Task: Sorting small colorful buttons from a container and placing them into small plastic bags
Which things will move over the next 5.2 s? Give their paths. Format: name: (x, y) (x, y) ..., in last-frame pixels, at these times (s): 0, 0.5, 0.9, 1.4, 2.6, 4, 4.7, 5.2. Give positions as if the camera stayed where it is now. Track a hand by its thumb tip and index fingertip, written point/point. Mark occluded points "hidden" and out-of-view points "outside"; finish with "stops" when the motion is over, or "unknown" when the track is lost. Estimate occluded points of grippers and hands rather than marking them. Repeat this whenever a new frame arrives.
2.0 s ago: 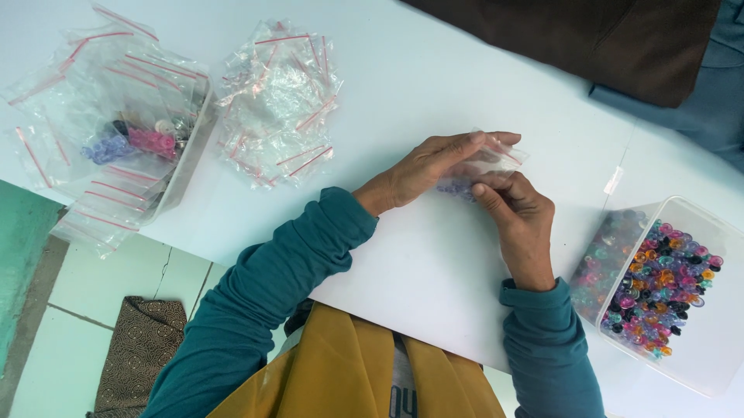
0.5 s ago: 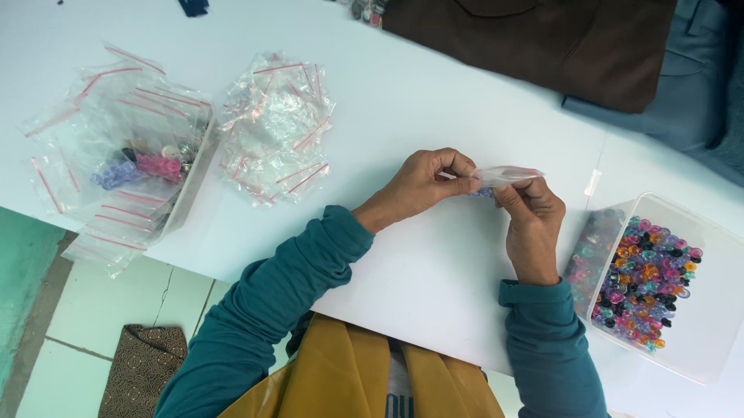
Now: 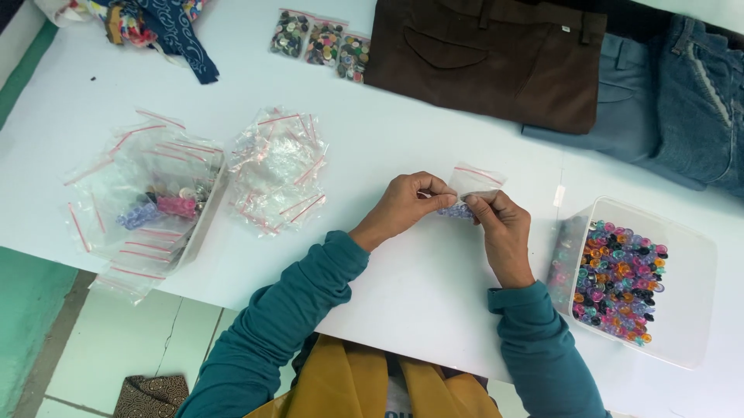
small zip bag of purple buttons: (471, 193) (469, 188) (458, 179) (463, 183) (461, 199) (462, 197) (460, 207) (458, 208)
left hand: (454, 201)/(451, 196) (454, 195)/(452, 199) (451, 191)/(446, 193) (456, 196)/(451, 201) (446, 210)/(442, 209) (447, 209)/(442, 206) (456, 204)/(452, 204) (457, 206)/(452, 201)
right hand: (468, 195)/(468, 207) (463, 203)/(464, 216) (469, 197)/(464, 207) (461, 198)/(462, 202) (458, 190)/(458, 194) (453, 197)/(456, 197) (457, 198)/(461, 203) (474, 199)/(473, 195)

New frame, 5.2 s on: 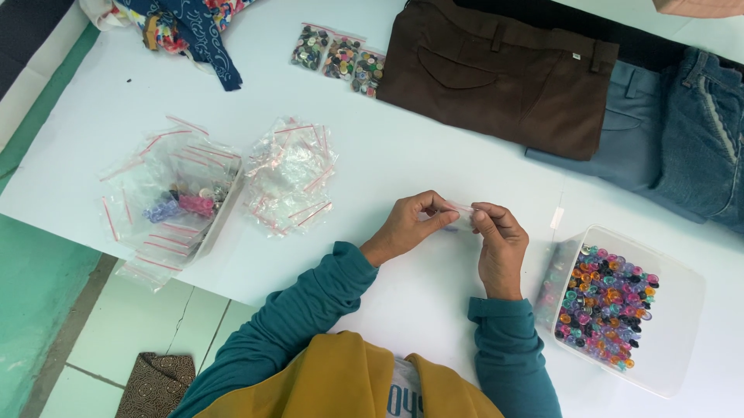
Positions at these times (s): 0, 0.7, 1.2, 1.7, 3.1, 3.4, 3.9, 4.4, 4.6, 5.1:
small zip bag of purple buttons: (460, 217) (455, 218) (453, 222) (448, 213) (160, 219) stops
left hand: (458, 217)/(454, 211) (454, 211)/(454, 211) (451, 206)/(450, 207) (445, 199)/(447, 197) (170, 249)/(164, 244) (293, 244)/(293, 237) (561, 310)/(584, 298) (589, 278)/(581, 271) (585, 295)/(575, 288) (584, 299)/(603, 274)
right hand: (476, 210)/(475, 206) (444, 221)/(449, 220) (417, 226)/(422, 232) (414, 221)/(419, 228) (221, 187)/(216, 163) (416, 250)/(416, 228) (642, 350)/(655, 323) (605, 321)/(628, 291) (619, 339)/(632, 302) (617, 313)/(636, 284)

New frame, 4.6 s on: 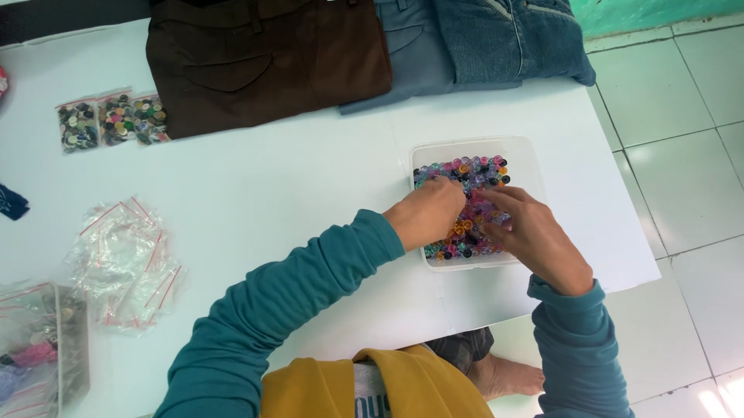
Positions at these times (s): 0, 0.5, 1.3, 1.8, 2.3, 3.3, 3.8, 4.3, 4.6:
pink button: hidden hidden hidden hidden hidden (328, 227) (309, 228) stops
left hand: (451, 205)/(444, 202) (457, 207)/(460, 176) (445, 196)/(450, 197) (447, 208)/(454, 204) (443, 210)/(468, 194) (297, 232)/(298, 194) (294, 240)/(293, 207) (286, 229)/(292, 204) (370, 198)/(382, 188)
right hand: (480, 230)/(477, 191) (476, 206)/(480, 171) (492, 219)/(482, 202) (473, 220)/(468, 207) (478, 219)/(474, 207) (328, 232)/(318, 225) (310, 233)/(307, 226) (316, 232)/(308, 219) (382, 216)/(377, 202)

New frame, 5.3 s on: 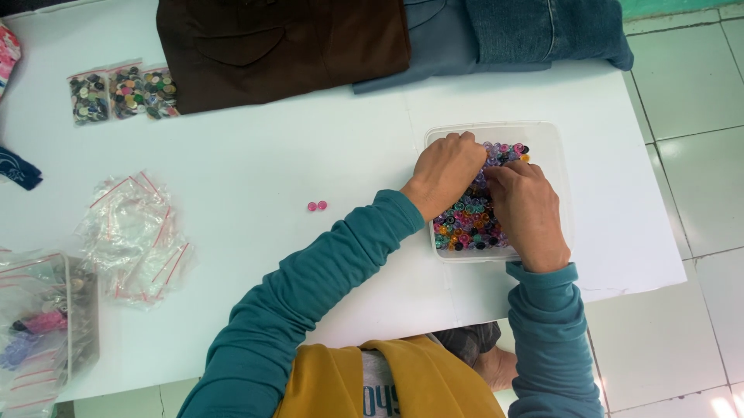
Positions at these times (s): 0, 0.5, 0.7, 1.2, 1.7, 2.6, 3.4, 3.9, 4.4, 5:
pink button: hidden hidden hidden (428, 183) (314, 230) (310, 223) stops
pink button: hidden hidden hidden (455, 180) (332, 230) (323, 220) stops
left hand: (469, 155)/(468, 161) (462, 155)/(465, 160) (467, 156)/(466, 155) (421, 193)/(415, 182) (309, 238)/(301, 234) (299, 230)/(293, 224) (441, 181)/(452, 192) (447, 169)/(448, 174) (445, 171)/(447, 174) (457, 163)/(460, 161)
right hand: (494, 183)/(488, 178) (490, 188)/(487, 180) (493, 186)/(488, 177) (461, 190)/(456, 177) (328, 236)/(320, 226) (328, 230)/(318, 220) (500, 194)/(490, 181) (487, 200)/(482, 189) (485, 200)/(482, 193) (489, 190)/(487, 185)

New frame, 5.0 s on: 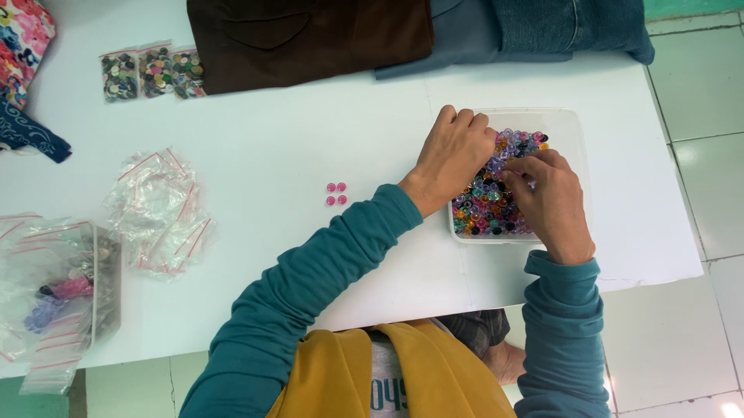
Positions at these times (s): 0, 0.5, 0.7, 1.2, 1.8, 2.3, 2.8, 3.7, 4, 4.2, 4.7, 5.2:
pink button: hidden (341, 191) (331, 218) stops
pink button: hidden (431, 180) (360, 209) (346, 215) stops
pink button: hidden hidden hidden hidden hidden hidden hidden hidden hidden (404, 184) (326, 236) (328, 235)
pink button: hidden hidden hidden hidden hidden hidden hidden hidden (479, 196) (436, 199) (350, 234) (351, 232)
left hand: (477, 146)/(480, 143) (336, 199)/(333, 192) (326, 225)/(323, 217) (329, 222)/(323, 216) (324, 227)/(319, 215) (397, 209)/(397, 199) (473, 195)/(471, 196) (471, 189)/(476, 183) (460, 183)/(467, 176) (399, 193)/(398, 180) (324, 244)/(318, 233) (329, 240)/(323, 230)
right hand: (507, 173)/(505, 169) (437, 183)/(437, 176) (361, 208)/(360, 203) (346, 214)/(348, 212) (347, 213)/(348, 210) (420, 217)/(416, 205) (495, 209)/(495, 203) (487, 207)/(490, 202) (481, 199)/(484, 193) (435, 203)/(437, 192) (347, 238)/(347, 231) (347, 236)/(348, 230)

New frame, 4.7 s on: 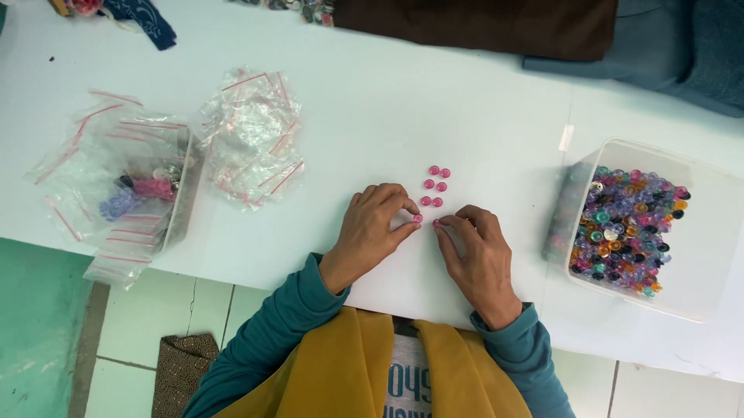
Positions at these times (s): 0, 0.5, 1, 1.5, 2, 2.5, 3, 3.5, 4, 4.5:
pink button: hidden hidden hidden hidden hidden hidden (543, 174) (410, 234) (410, 233) (405, 230)
pink button: hidden hidden hidden hidden hidden hidden (649, 217) (428, 241) (427, 237) (426, 235)
left hand: (414, 226)/(414, 213) (419, 223)/(416, 211) (423, 225)/(421, 211) (533, 222)/(537, 210) (585, 191)/(589, 199) (597, 190)/(602, 195) (542, 184)/(556, 172) (412, 239)/(416, 226) (410, 236)/(415, 223) (404, 234)/(410, 222)
right hand: (443, 228)/(446, 222) (442, 226)/(445, 220) (445, 229)/(448, 221) (544, 261)/(549, 251) (662, 225)/(660, 213) (653, 223)/(652, 209) (642, 219)/(659, 210) (428, 243)/(437, 234) stops

